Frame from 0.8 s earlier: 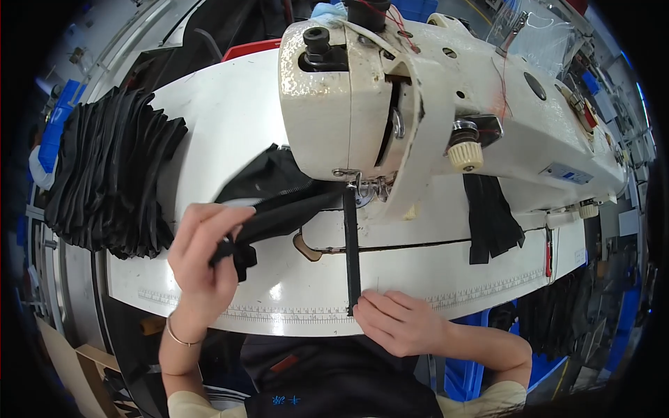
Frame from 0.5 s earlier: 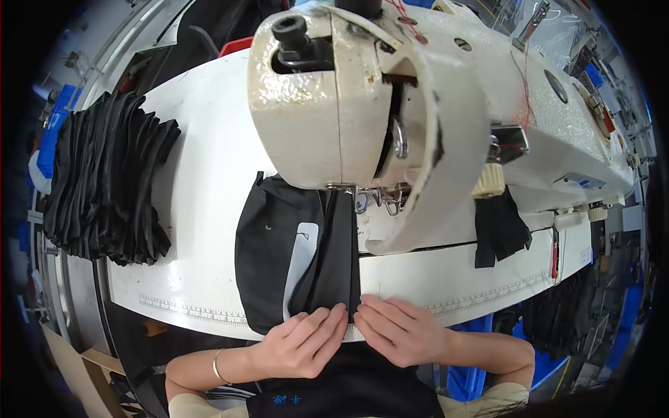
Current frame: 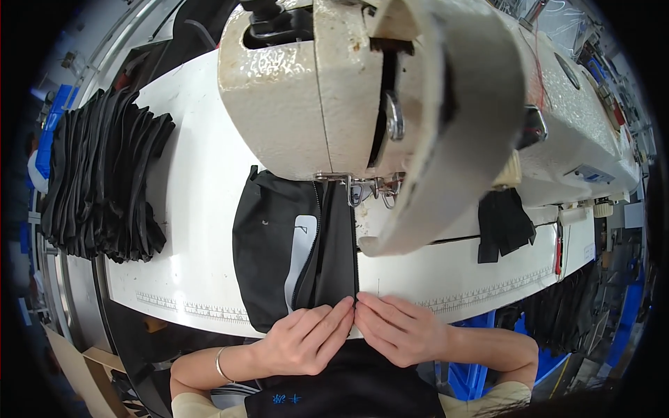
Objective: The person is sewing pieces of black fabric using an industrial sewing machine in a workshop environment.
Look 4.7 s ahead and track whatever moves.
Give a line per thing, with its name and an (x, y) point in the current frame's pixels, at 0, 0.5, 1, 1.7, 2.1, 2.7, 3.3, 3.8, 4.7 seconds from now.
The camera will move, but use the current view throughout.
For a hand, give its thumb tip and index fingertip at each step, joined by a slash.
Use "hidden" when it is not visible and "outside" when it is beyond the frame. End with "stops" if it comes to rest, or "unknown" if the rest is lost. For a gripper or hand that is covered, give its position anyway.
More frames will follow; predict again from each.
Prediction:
black zippered fabric piece with white label: (295, 249) (293, 243) hidden hidden hidden (291, 235) (285, 230) (262, 199) (294, 246)
left hand: (330, 327)/(343, 309) (328, 301)/(343, 281) (304, 242)/(324, 224) (309, 250)/(330, 231) (310, 253)/(334, 235) (311, 303)/(340, 282) (298, 287)/(316, 267) (260, 185)/(263, 181) (331, 316)/(344, 297)
right hand: (375, 331)/(366, 316) (373, 307)/(363, 288) (370, 254)/(371, 247) (371, 249)/(371, 236) (371, 252)/(365, 238) (363, 316)/(357, 300) (362, 300)/(353, 291) (369, 309)/(359, 293) (375, 319)/(367, 302)

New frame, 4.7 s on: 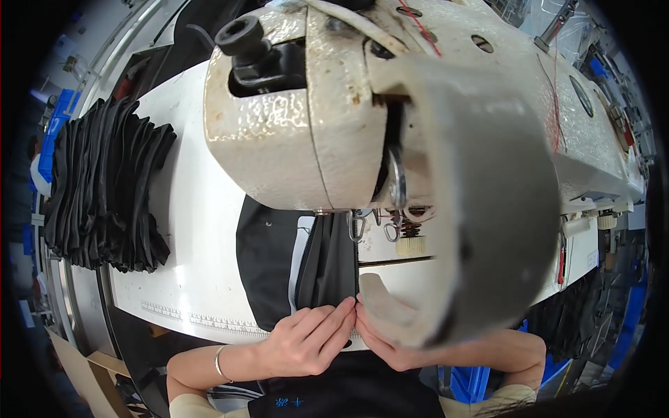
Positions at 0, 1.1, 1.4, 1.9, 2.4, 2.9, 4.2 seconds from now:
black zippered fabric piece with white label: (297, 259) hidden hidden hidden hidden (262, 257) (275, 288)
narrow black fabric strip: (356, 261) hidden hidden hidden hidden hidden (336, 292)
left hand: (333, 328)/(346, 310) (319, 274)/(336, 260) (314, 274)/(335, 257) (315, 273)/(339, 254) (314, 276)/(339, 256) (315, 275)/(342, 249) (328, 377)/(316, 365)
right hand: (377, 330)/(369, 314) (374, 271)/(376, 266) (375, 274)/(374, 262) (372, 272)/(364, 250) (373, 252)/(367, 232) (392, 263)/(387, 260) (346, 264)/(316, 284)

